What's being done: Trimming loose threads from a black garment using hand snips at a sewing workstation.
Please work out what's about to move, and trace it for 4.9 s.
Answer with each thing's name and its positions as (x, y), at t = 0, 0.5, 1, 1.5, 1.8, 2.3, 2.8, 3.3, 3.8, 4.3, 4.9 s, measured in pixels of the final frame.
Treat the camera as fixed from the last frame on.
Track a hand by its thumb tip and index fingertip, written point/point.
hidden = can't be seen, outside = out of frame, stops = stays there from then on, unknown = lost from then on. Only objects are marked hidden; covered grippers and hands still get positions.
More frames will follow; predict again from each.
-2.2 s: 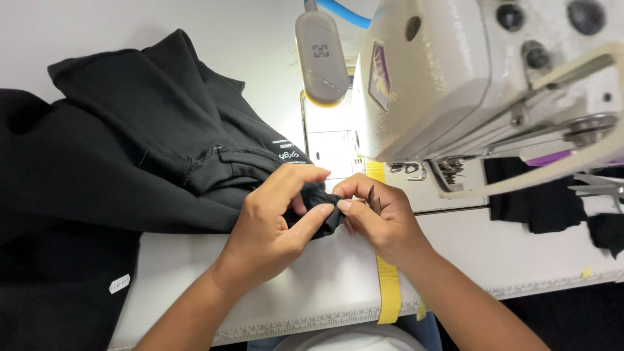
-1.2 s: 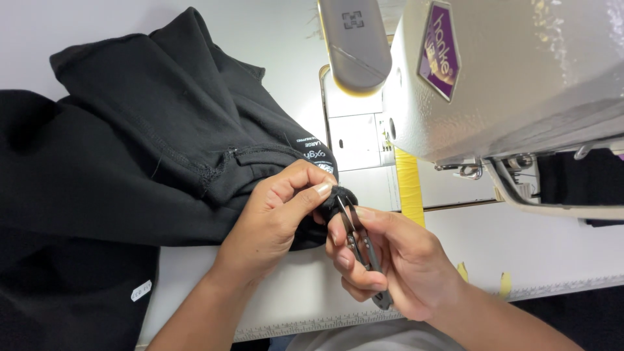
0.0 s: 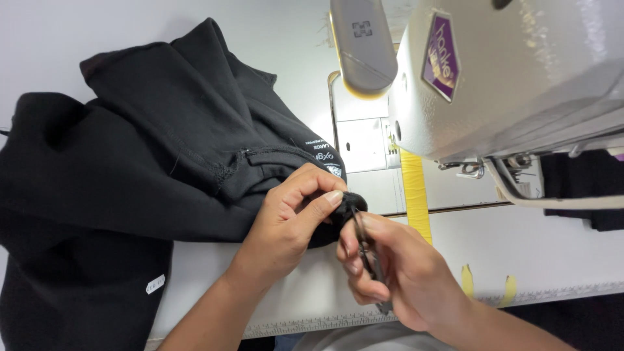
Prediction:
black garment: (190, 148) (200, 194) (201, 170) (202, 168) (209, 154) (202, 154) (212, 159) (213, 190) (231, 179) (249, 195) (263, 201)
metal thread snips: (370, 258) (396, 219) (399, 206) (406, 209) (397, 280) (383, 262) (386, 264) (404, 231) (424, 223) (399, 274) (399, 278)
left hand: (338, 195)/(345, 204) (347, 218)/(347, 221) (346, 211)/(345, 221) (346, 213)/(349, 218) (350, 208)/(351, 217) (348, 211)/(347, 223) (353, 218)/(352, 229) (360, 223)/(356, 234) (356, 210)/(358, 227) (367, 220)/(370, 234) (372, 230)/(373, 245)
right hand: (370, 218)/(355, 244) (363, 217)/(367, 226) (366, 211)/(367, 219) (367, 212)/(388, 209) (396, 246)/(369, 273) (379, 229)/(355, 254) (380, 229)/(372, 259) (379, 230)/(383, 239) (397, 228)/(394, 226) (392, 237)/(372, 264) (391, 240)/(376, 269)

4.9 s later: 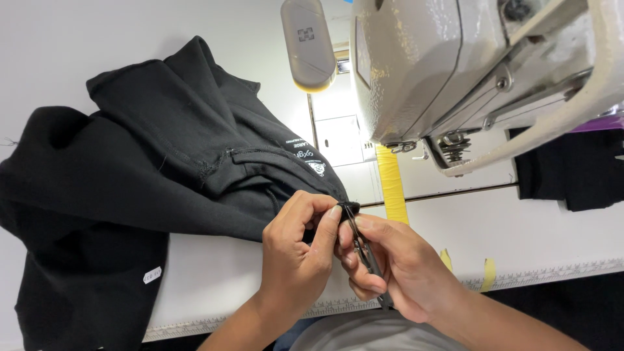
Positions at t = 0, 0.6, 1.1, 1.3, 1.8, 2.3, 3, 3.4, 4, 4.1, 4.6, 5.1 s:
black garment: (178, 150) (179, 163) (178, 167) (179, 166) (173, 164) (172, 166) (176, 166) (179, 188) (244, 200) (244, 200) (163, 198) (55, 233)
metal thread snips: (367, 255) (377, 230) (397, 229) (369, 262) (368, 262) (366, 263) (380, 256) (365, 226) outside outside outside outside
left hand: (334, 210)/(336, 223) (318, 208)/(319, 215) (331, 215)/(335, 228) (328, 213)/(333, 225) (327, 215)/(333, 225) (327, 218)/(333, 225) (323, 222)/(331, 227) (298, 205)/(300, 207) outside outside (268, 188)/(266, 187) (96, 13)/(96, 15)
right hand: (359, 222)/(346, 248) (352, 230)/(363, 243) (373, 233)/(368, 242) (362, 240)/(340, 273) (355, 234)/(338, 264) (354, 235)/(338, 264) (354, 232)/(351, 245) (344, 233)/(349, 245) outside outside (342, 232)/(354, 232) (162, 320)/(145, 282)

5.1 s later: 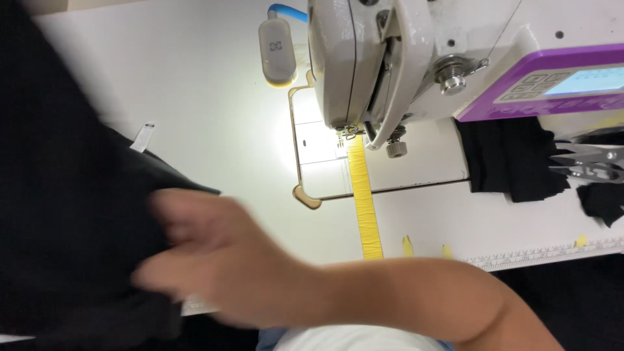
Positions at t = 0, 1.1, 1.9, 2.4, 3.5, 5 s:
black garment: (73, 205) (226, 146) (234, 152) (226, 152) (215, 156) (212, 158)
left hand: (121, 36)/(121, 37) (349, 190)/(339, 124) (350, 240)/(355, 218) (333, 211)/(338, 186) (330, 207)/(340, 187) (336, 216)/(342, 195)
right hand: (156, 274)/(144, 242) (359, 185)/(363, 159) (361, 187)/(350, 177) (358, 184)/(349, 175) (352, 168)/(359, 172) (367, 175)/(367, 181)

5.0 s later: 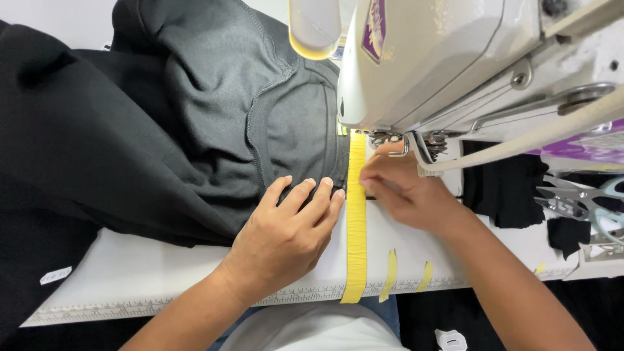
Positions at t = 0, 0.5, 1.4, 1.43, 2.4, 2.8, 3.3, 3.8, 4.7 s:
black garment: (195, 137) (214, 127) (218, 125) (219, 122) (223, 124) (211, 127) (208, 125) (204, 128) (208, 124)
metal thread snips: (564, 206) (564, 206) (566, 199) (569, 199) (390, 186) (361, 232) (379, 171) (346, 186) (389, 183)
left hand: (328, 219)/(338, 195) (341, 168)/(340, 178) (344, 150)/(349, 153) (344, 150)/(349, 153) (346, 148)/(345, 158) (332, 147)/(323, 155) (340, 222)/(355, 195) (337, 226)/(350, 208) (340, 162)/(337, 155)
right hand: (367, 175)/(366, 182) (390, 205)/(388, 190) (568, 203)/(565, 195) (570, 202)/(565, 196) (375, 197)/(382, 175) (351, 238)/(353, 194) (364, 173)/(363, 155) (361, 187)/(352, 178) (368, 178)/(388, 194)

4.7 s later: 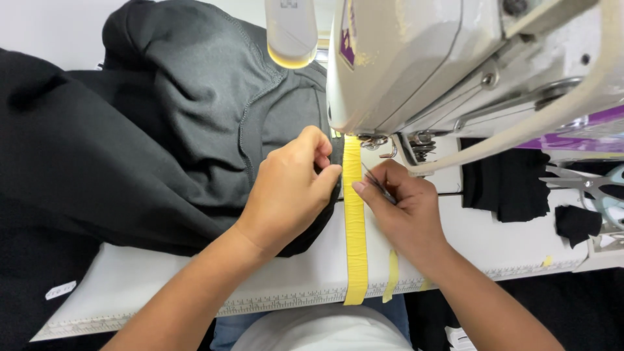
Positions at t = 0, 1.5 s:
left hand: (327, 168)/(324, 161) (327, 167)/(317, 139)
right hand: (357, 182)/(377, 198) (366, 168)/(365, 173)

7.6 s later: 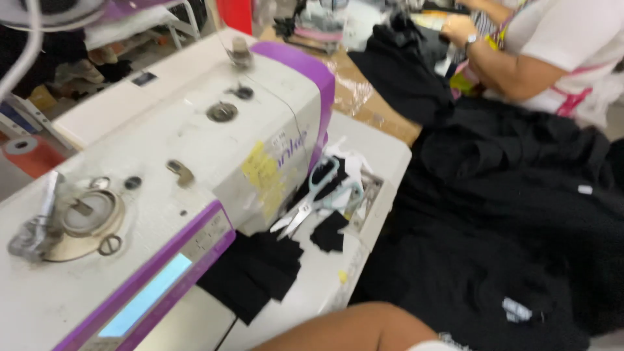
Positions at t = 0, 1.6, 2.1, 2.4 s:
metal thread snips: hidden (188, 346) outside outside

